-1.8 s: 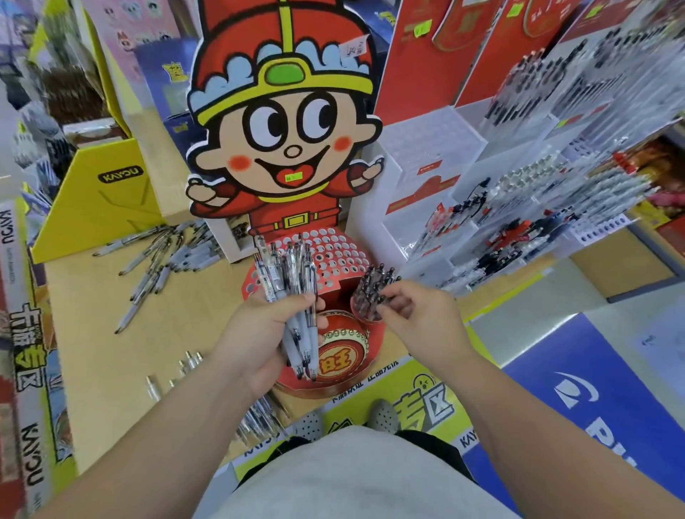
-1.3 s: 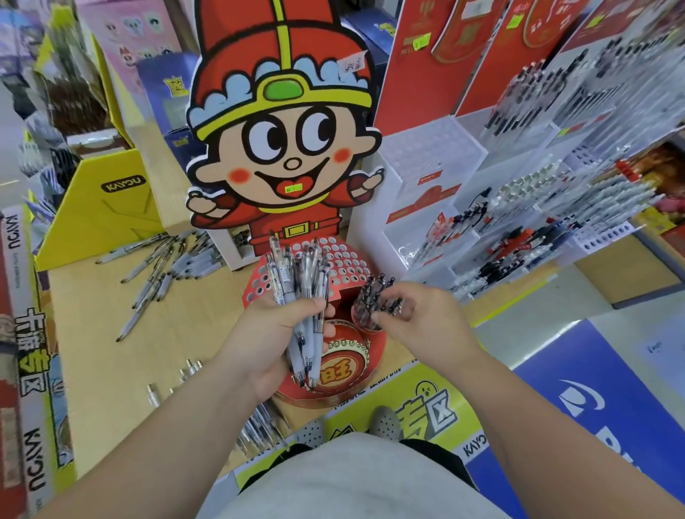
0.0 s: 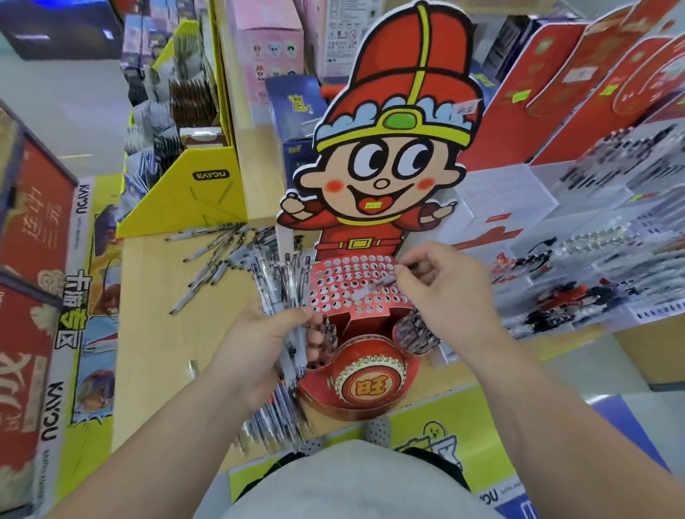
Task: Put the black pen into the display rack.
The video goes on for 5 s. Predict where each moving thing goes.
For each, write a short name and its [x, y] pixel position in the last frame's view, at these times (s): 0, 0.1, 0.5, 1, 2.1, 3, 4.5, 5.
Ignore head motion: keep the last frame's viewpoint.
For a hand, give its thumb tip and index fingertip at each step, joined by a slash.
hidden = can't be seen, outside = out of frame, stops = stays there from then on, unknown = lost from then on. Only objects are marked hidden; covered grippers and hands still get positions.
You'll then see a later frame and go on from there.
bunch of black gel pens: [287, 310] [286, 311] [293, 311] [295, 310] [318, 310] [310, 307] [342, 315] [324, 309]
black gel pen: [380, 284] [379, 292] [380, 293] [364, 296] hidden [370, 293] stops
black gel pen: hidden hidden hidden hidden [347, 292] [396, 281] hidden [380, 294]
black gel pen: hidden hidden hidden hidden hidden hidden [368, 301] [442, 268]
left hand: [312, 313]/[317, 322] [312, 313]/[317, 322] [318, 312]/[321, 319] [319, 310]/[319, 315] [347, 324]/[347, 327] [339, 304]/[329, 306] [375, 328]/[367, 318] [355, 295]/[354, 314]
right hand: [398, 269]/[401, 270] [393, 276]/[396, 277] [390, 277]/[393, 275] [356, 285]/[359, 279] [343, 265]/[357, 273] [411, 264]/[408, 258] [368, 280]/[380, 292] [460, 248]/[458, 240]

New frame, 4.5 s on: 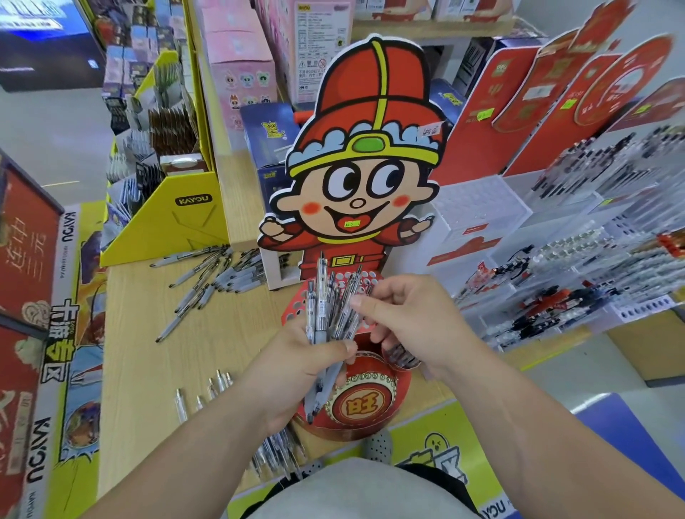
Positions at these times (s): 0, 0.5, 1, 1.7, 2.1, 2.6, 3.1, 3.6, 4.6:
bunch of black gel pens: [325, 334] [308, 328] [305, 329] [299, 334] [298, 334] [299, 334] [298, 337] [303, 339] [262, 345]
black gel pen: [351, 319] [422, 282] [384, 302] [371, 308] [372, 307] [373, 308] [369, 313] hidden hidden
left hand: [358, 345]/[351, 335] [338, 313]/[339, 332] [326, 311]/[335, 324] [315, 319]/[326, 335] [315, 319]/[328, 330] [318, 318]/[331, 333] [317, 323]/[325, 349] [323, 327]/[331, 354] [278, 320]/[293, 319]
right hand: [350, 298]/[363, 308] [439, 262]/[436, 254] [394, 291]/[387, 278] [378, 302]/[374, 293] [373, 302]/[375, 297] [372, 303]/[375, 286] [364, 315]/[355, 289] [353, 305]/[356, 267] [350, 262]/[351, 260]

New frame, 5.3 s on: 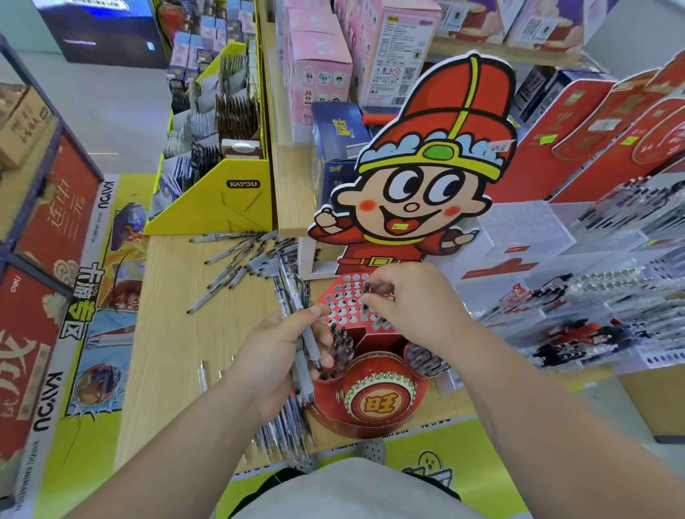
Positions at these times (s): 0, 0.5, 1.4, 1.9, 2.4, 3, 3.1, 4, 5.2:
bunch of black gel pens: [298, 330] [300, 330] [302, 327] [301, 323] [303, 324] [302, 323] [300, 322] [293, 318] [313, 317]
black gel pen: [367, 300] [368, 301] [367, 300] [369, 305] [369, 292] [349, 297] [346, 300] [342, 292] [369, 304]
left hand: [323, 308]/[330, 308] [325, 309]/[333, 311] [327, 307]/[334, 308] [327, 303]/[336, 306] [335, 305]/[340, 304] [332, 304]/[338, 305] [328, 304]/[335, 306] [322, 300]/[328, 301] [338, 297]/[346, 299]
right hand: [363, 293]/[364, 284] [368, 291]/[367, 286] [364, 287]/[367, 283] [373, 302]/[376, 299] [372, 276]/[376, 277] [346, 296]/[347, 288] [347, 299]/[346, 290] [338, 287]/[341, 286] [371, 290]/[369, 287]

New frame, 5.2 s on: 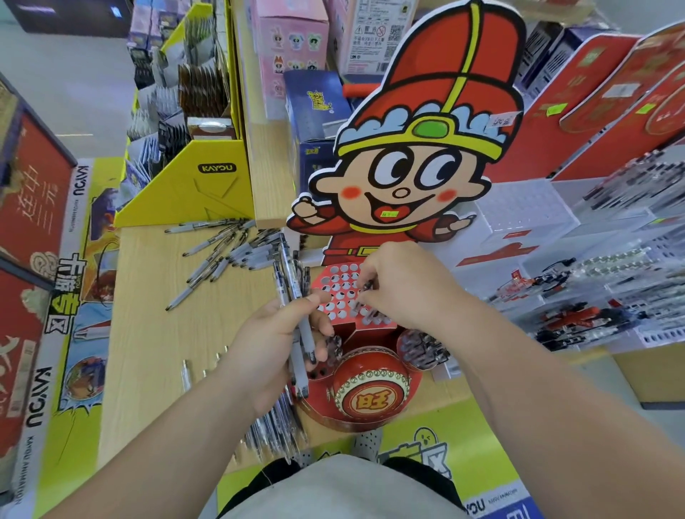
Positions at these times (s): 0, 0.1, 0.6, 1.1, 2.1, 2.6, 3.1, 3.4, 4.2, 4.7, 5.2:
bunch of black gel pens: [294, 319] [293, 319] [318, 320] [338, 323] [318, 307] [314, 316] [312, 319] [316, 320] [337, 323] [329, 317] [330, 322]
black gel pen: hidden hidden hidden [362, 310] [398, 273] [379, 288] [373, 298] [373, 299] hidden hidden hidden
black gel pen: hidden hidden hidden hidden hidden hidden hidden hidden [389, 276] [418, 266] [398, 284]
left hand: [321, 297]/[331, 297] [322, 300]/[330, 296] [337, 293]/[355, 318] [360, 298]/[366, 323] [338, 283]/[335, 290] [330, 289]/[328, 301] [331, 291]/[328, 295] [333, 293]/[331, 297] [359, 286]/[367, 300] [343, 277]/[359, 294] [340, 277]/[360, 297]
right hand: [358, 286]/[356, 281] [358, 291]/[356, 282] [359, 248]/[359, 261] [375, 282]/[369, 279] [402, 261]/[393, 253] [378, 285]/[367, 273] [375, 286]/[369, 280] [374, 285]/[374, 284] [412, 237]/[411, 251] [424, 251]/[423, 249] [394, 277]/[393, 273]

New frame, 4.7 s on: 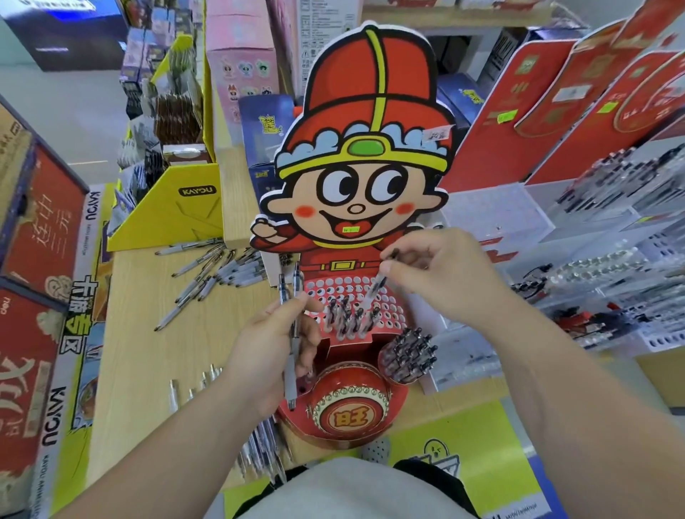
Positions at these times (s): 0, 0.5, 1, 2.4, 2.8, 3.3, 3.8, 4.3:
bunch of black gel pens: [291, 335] [293, 340] [290, 343] [324, 336] hidden hidden hidden hidden
black gel pen: [378, 280] [362, 299] [350, 311] hidden hidden hidden hidden hidden
black gel pen: hidden hidden hidden [377, 294] [408, 266] [375, 300] [371, 309] [369, 310]
left hand: [304, 295]/[323, 310] [302, 295]/[324, 313] [301, 297]/[320, 316] [350, 291]/[363, 308] [319, 289]/[328, 291] [331, 296]/[337, 298] [328, 294]/[331, 303] [331, 294]/[332, 303]
right hand: [383, 265]/[382, 263] [357, 292]/[357, 288] [352, 301]/[349, 297] [416, 261]/[407, 260] [428, 240]/[428, 236] [374, 290]/[375, 289] [368, 302]/[370, 300] [373, 303]/[371, 300]

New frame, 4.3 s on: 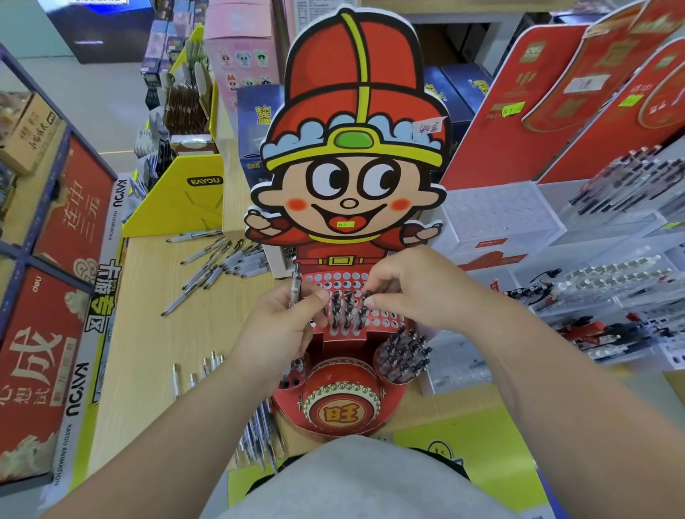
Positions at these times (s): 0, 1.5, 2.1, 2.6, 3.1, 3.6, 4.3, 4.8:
black gel pen: [295, 315] [355, 304] [419, 253] [385, 298] [388, 303] [378, 300] [371, 307] [374, 307]
left hand: [322, 289]/[323, 298] [362, 274]/[375, 317] [339, 283]/[350, 281] [324, 289]/[337, 291] [322, 286]/[339, 292] [322, 286]/[339, 295] [318, 288]/[332, 290] [317, 289]/[334, 295]
right hand: [364, 301]/[363, 298] [356, 267]/[352, 266] [462, 231]/[457, 230] [401, 291]/[392, 291] [404, 285]/[393, 287] [388, 284]/[377, 285] [371, 304]/[361, 293] [374, 306]/[364, 290]

